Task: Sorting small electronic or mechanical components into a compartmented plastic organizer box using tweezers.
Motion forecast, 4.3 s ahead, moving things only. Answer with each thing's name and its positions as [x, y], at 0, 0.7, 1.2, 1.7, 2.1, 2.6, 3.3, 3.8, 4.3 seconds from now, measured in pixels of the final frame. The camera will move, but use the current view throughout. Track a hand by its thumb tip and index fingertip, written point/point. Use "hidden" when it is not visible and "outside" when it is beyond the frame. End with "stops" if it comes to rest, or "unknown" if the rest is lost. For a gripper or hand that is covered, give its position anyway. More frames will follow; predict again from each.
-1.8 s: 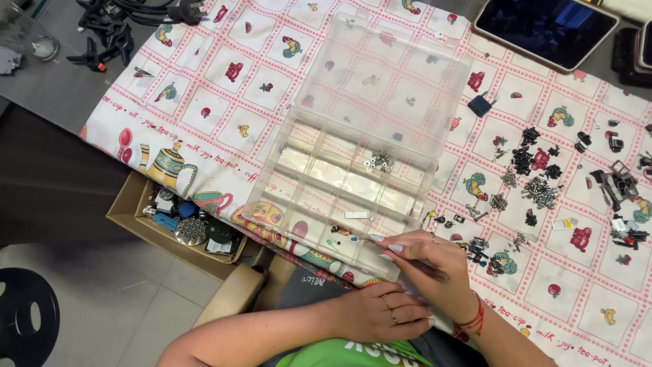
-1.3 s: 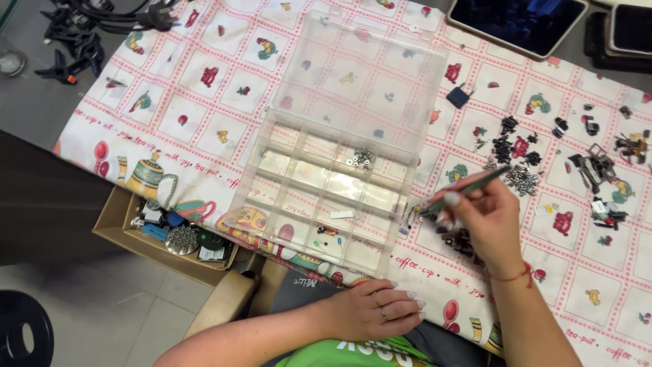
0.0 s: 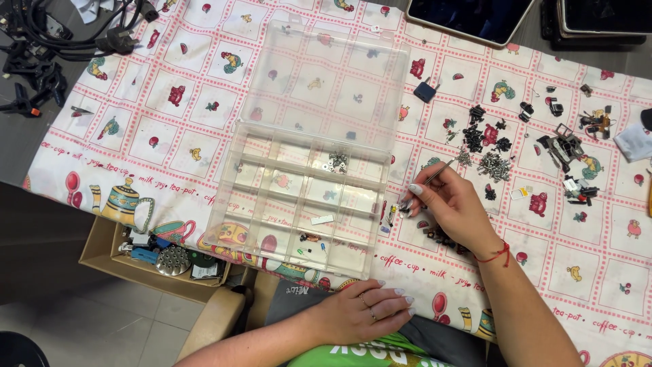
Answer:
metal tweezers: [426, 182] [427, 181] [425, 183] [393, 230] [363, 265] [405, 231] [434, 182] [432, 186] [394, 243]
small black square component: [405, 208] [405, 208] [405, 208] [405, 208] [405, 208] [405, 208] [405, 208] [406, 207] [345, 228]
right hand: [416, 187]/[417, 188] [416, 186]/[418, 183] [416, 187]/[415, 185] [384, 239]/[386, 237] [362, 261]/[354, 264] [393, 237]/[398, 228] [425, 179]/[426, 186] [425, 181]/[424, 185] [383, 248]/[376, 246]

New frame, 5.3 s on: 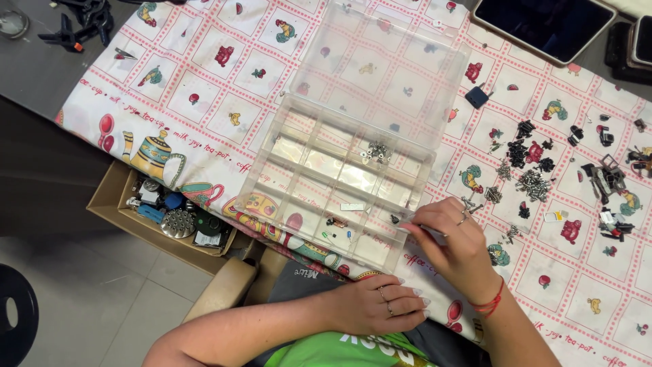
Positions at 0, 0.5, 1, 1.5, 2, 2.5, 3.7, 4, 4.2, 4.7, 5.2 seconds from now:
metal tweezers: [420, 229] [418, 219] [417, 225] [413, 219] [409, 218] [410, 218] [518, 175] [485, 189] [472, 193] [460, 193] [427, 217]
small black square component: [394, 218] [395, 220] [392, 224] [385, 226] [383, 226] [381, 226] [327, 224] stops
small black camera-like component: [448, 217] [448, 217] [448, 217] [448, 217] [448, 217] [448, 217] [448, 217] [448, 217] [448, 217] [445, 218] [351, 228]
right hand: [405, 227]/[414, 223] [412, 221]/[405, 221] [412, 225]/[406, 229] [406, 225]/[401, 224] [398, 228]/[398, 223] [402, 225]/[402, 225] [496, 182]/[503, 176] [474, 199]/[468, 198] [462, 202]/[455, 200] [448, 203]/[447, 203] [416, 223]/[413, 219]

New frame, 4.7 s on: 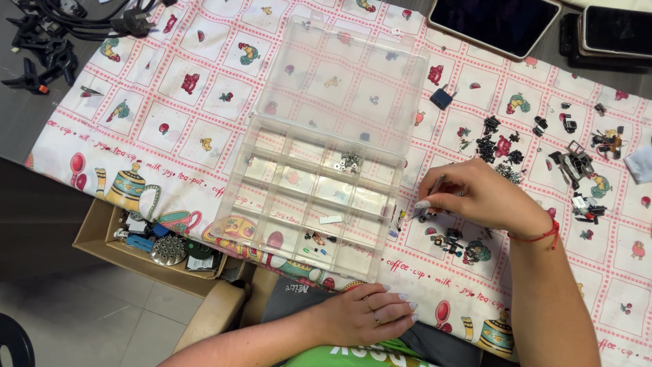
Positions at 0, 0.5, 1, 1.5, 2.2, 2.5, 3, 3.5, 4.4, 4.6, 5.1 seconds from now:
metal tweezers: [432, 193] [397, 221] [362, 221] [444, 185] [424, 193] [424, 192] [419, 194] [438, 187] [362, 227] [380, 212] [435, 194]
small black camera-like component: [421, 218] [330, 239] stops
tiny yellow component: [402, 214] [402, 214] [402, 214] [402, 214] [402, 214] [400, 214] [395, 218] [403, 215] [322, 245] [313, 241] [313, 241]
right hand: [421, 203]/[420, 203] [388, 228]/[385, 225] [356, 226]/[352, 221] [437, 191]/[428, 184] [418, 198]/[420, 200] [419, 199]/[419, 201] [412, 198]/[413, 200] [433, 190]/[429, 194] [353, 228]/[351, 231] [374, 214]/[371, 210] [424, 200]/[431, 201]

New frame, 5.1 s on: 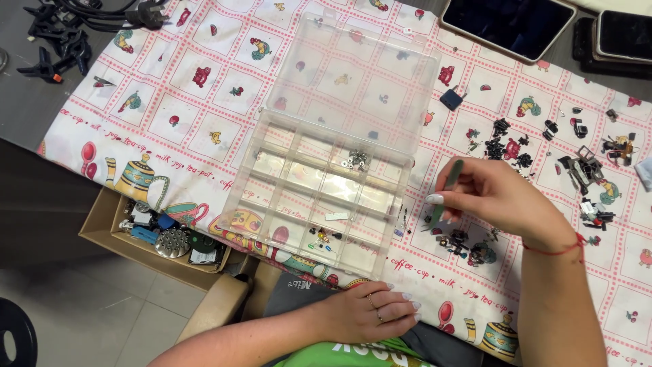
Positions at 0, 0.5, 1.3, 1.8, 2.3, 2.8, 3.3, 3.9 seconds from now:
metal tweezers: [444, 194] [430, 199] [425, 196] [427, 193] [373, 222] [446, 190] [433, 193] [456, 199]
right hand: [434, 199]/[440, 200] [423, 207]/[428, 202] [420, 202]/[424, 202] [415, 197]/[424, 194] [364, 225]/[371, 226] [442, 194]/[438, 193] [431, 197]/[427, 198] [453, 200]/[453, 199]

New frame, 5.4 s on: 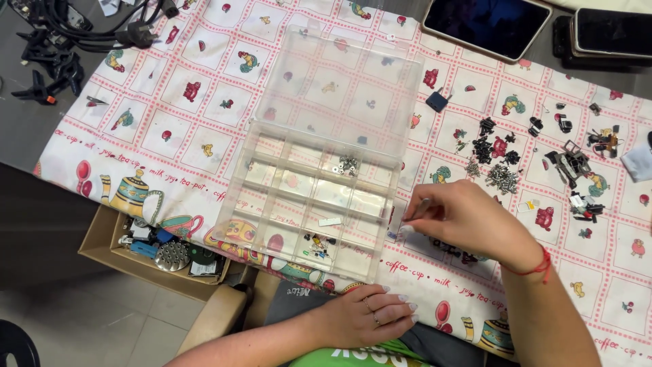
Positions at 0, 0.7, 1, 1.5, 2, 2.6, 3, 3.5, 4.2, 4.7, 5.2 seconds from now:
metal tweezers: [416, 211] [405, 211] [410, 211] [405, 217] [433, 227] [408, 209] [468, 183] [467, 188] [462, 187] [462, 182] [473, 187]
tiny blue component: [391, 236] [391, 236] [392, 236] [393, 235] [391, 242] [333, 256] stops
small black rectangular frame part: [429, 213] [429, 213] [429, 213] [429, 213] [429, 213] [429, 213] [429, 213] [429, 213] [429, 213] [429, 213] [441, 197]
right hand: [412, 226]/[407, 224] [400, 221]/[403, 220] [406, 217]/[408, 218] [398, 224]/[397, 226] [424, 237]/[424, 234] [392, 218]/[393, 213] [457, 180]/[457, 185] [463, 183]/[468, 186] [452, 188]/[452, 191] [449, 192]/[440, 183] [465, 186]/[461, 179]

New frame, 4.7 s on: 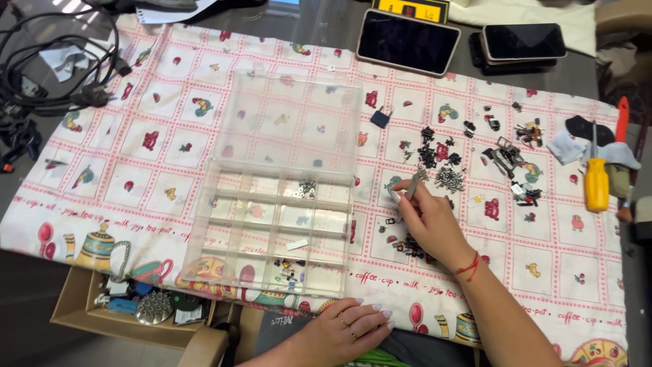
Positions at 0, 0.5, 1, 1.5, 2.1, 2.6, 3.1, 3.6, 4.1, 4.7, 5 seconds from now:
metal tweezers: [412, 189] [422, 191] [433, 211] [359, 308] [344, 306] [367, 284] [437, 185] [412, 197] [409, 194] [419, 195] [399, 229]
small black rectangular frame part: [390, 220] [397, 205] [386, 197] [322, 271] [305, 274] hidden hidden hidden hidden hidden hidden
right hand: [401, 199]/[394, 192] [414, 192]/[410, 185] [424, 207]/[422, 205] [357, 308]/[352, 299] [344, 304]/[341, 302] [365, 289]/[365, 277] [427, 178]/[429, 182] [391, 204]/[412, 185] [401, 192]/[413, 188] [405, 192]/[422, 191] [387, 224]/[402, 228]

